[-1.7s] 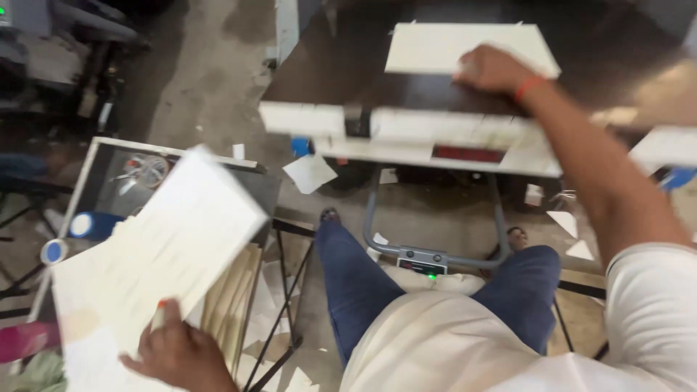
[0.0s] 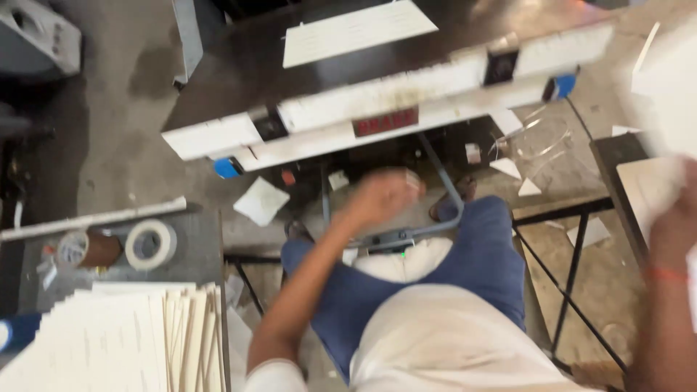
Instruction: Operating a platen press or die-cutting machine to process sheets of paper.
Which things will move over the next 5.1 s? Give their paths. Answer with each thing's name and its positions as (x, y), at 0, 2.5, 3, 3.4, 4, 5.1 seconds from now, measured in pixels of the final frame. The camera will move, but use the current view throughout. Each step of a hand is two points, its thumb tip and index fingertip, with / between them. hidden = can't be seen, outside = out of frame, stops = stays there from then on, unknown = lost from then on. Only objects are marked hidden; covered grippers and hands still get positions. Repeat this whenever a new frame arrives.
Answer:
cream printed sheet: hidden (351, 19) (342, 180) (67, 343) (63, 350) (63, 350)
cream printed sheet: (648, 196) (648, 94) (340, 100) (369, 56) (471, 121) (497, 48)
left hand: (412, 198)/(417, 193) (379, 161)/(386, 154) (332, 225)/(333, 202) outside/(105, 388) (272, 258)/(260, 246) (289, 241)/(296, 239)

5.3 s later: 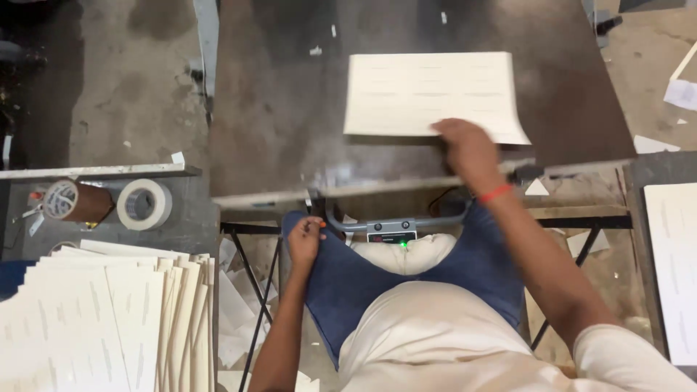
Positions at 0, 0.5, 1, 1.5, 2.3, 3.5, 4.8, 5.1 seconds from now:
cream printed sheet: (432, 96) (409, 44) hidden hidden hidden (128, 299) (122, 294) (122, 294)
cream printed sheet: (673, 267) (673, 267) (673, 267) (673, 267) hidden hidden outside (365, 60)
cream printed sheet: hidden hidden hidden hidden hidden hidden outside (480, 63)
left hand: (317, 219)/(322, 220) (323, 218)/(326, 219) (321, 219)/(321, 220) (342, 215)/(341, 217) (441, 204)/(450, 196) (193, 341)/(172, 344) (422, 170)/(434, 163) (412, 129)/(405, 113)
right hand: (460, 142)/(439, 127) (424, 79)/(418, 75) (400, 33)/(400, 29) outside/(696, 260) unknown

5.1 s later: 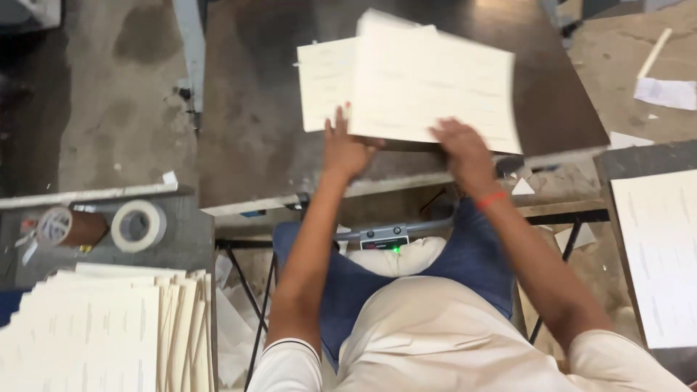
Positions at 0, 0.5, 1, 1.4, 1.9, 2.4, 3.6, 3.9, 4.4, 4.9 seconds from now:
cream printed sheet: (332, 85) (220, 225) (111, 311) (111, 311) (111, 311) (111, 311) hidden hidden hidden hidden
cream printed sheet: (433, 87) (353, 51) hidden hidden hidden (118, 279) stops
cream printed sheet: (662, 256) (662, 256) (662, 256) (662, 256) (662, 256) (630, 73) hidden hidden hidden (388, 6)
cream printed sheet: hidden hidden hidden hidden hidden (670, 215) (670, 215) (670, 215) (670, 215) (521, 126)
left hand: (385, 147)/(377, 132) (193, 301)/(197, 283) (177, 339)/(165, 340) (362, 234)/(360, 225) (372, 224)/(372, 221) (402, 127)/(402, 123) (227, 276)/(222, 269) (365, 227)/(363, 221) (365, 212)/(364, 208) (403, 139)/(407, 135)
right hand: (458, 148)/(436, 131) (400, 88)/(383, 87) unknown

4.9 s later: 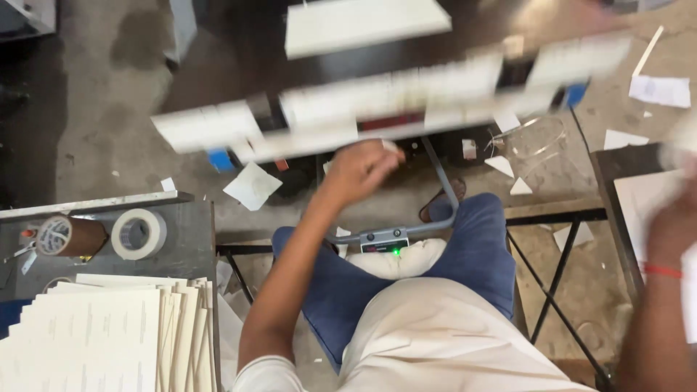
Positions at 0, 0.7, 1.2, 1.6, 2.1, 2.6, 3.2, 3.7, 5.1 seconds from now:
cream printed sheet: (367, 26) (225, 224) (106, 315) (106, 315) (106, 315) (106, 315) (106, 315) hidden hidden
cream printed sheet: (511, 144) (350, 53) hidden hidden hidden (369, 33) (256, 208) outside (73, 344)
cream printed sheet: (643, 207) (643, 207) (643, 207) (643, 207) (643, 207) (507, 138) (345, 55) hidden (350, 9)
left hand: (392, 159)/(396, 154) (215, 297)/(217, 281) (195, 371)/(183, 373) (354, 230)/(351, 222) (356, 222)/(355, 218) (392, 161)/(396, 157) (232, 279)/(237, 253) outside (384, 178)/(391, 173)

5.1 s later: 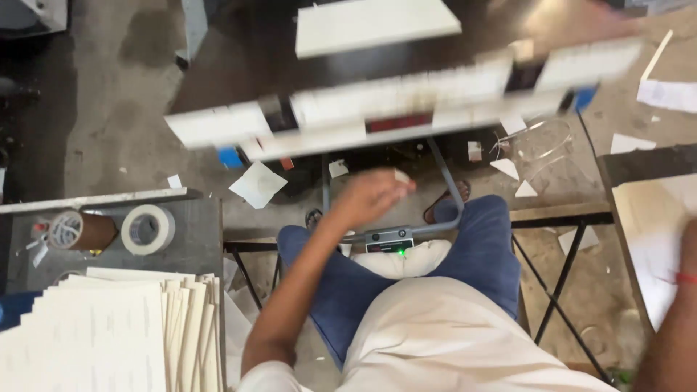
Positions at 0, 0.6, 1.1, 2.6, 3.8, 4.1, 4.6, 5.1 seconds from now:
cream printed sheet: (376, 26) (322, 206) outside (126, 307) hidden hidden hidden hidden
cream printed sheet: hidden (379, 91) hidden (401, 45) (95, 388) (163, 287) stops
cream printed sheet: (637, 201) (637, 201) hidden (656, 81) hidden hidden hidden (396, 13)
cream printed sheet: hidden hidden hidden (677, 254) (677, 254) (677, 254) (677, 254) outside
left hand: (401, 194)/(408, 189) (283, 267)/(289, 245) outside (405, 124)/(405, 117) outside (351, 242)/(344, 227) (380, 234)/(379, 230) (400, 159)/(401, 158)

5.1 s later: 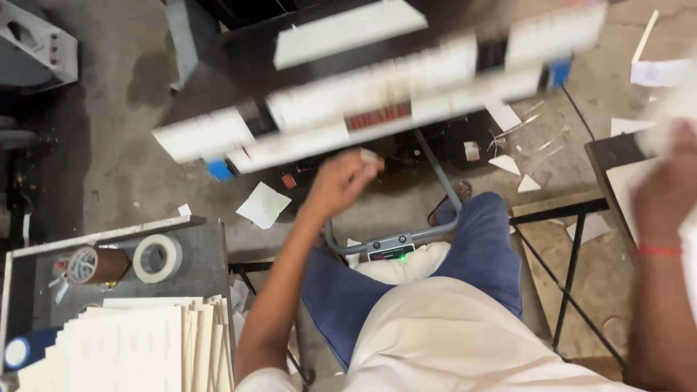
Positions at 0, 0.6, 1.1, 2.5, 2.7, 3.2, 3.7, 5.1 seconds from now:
cream printed sheet: (348, 33) (292, 221) outside (124, 328) (124, 328) (124, 328) hidden hidden
cream printed sheet: (677, 109) (336, 105) hidden (368, 11) (368, 11) (282, 181) (109, 384) (133, 305)
cream printed sheet: (629, 191) (629, 191) hidden hidden (585, 72) (343, 88) hidden (363, 10)
cream printed sheet: hidden hidden hidden (656, 167) (656, 167) (656, 167) hidden (688, 20)
left hand: (373, 171)/(376, 169) (268, 282)/(271, 268) outside (384, 192)/(386, 192) (371, 138)/(376, 140) (293, 246)/(300, 228) outside (389, 155)/(393, 157)
right hand: (663, 150)/(672, 125) (359, 139)/(348, 129) unknown

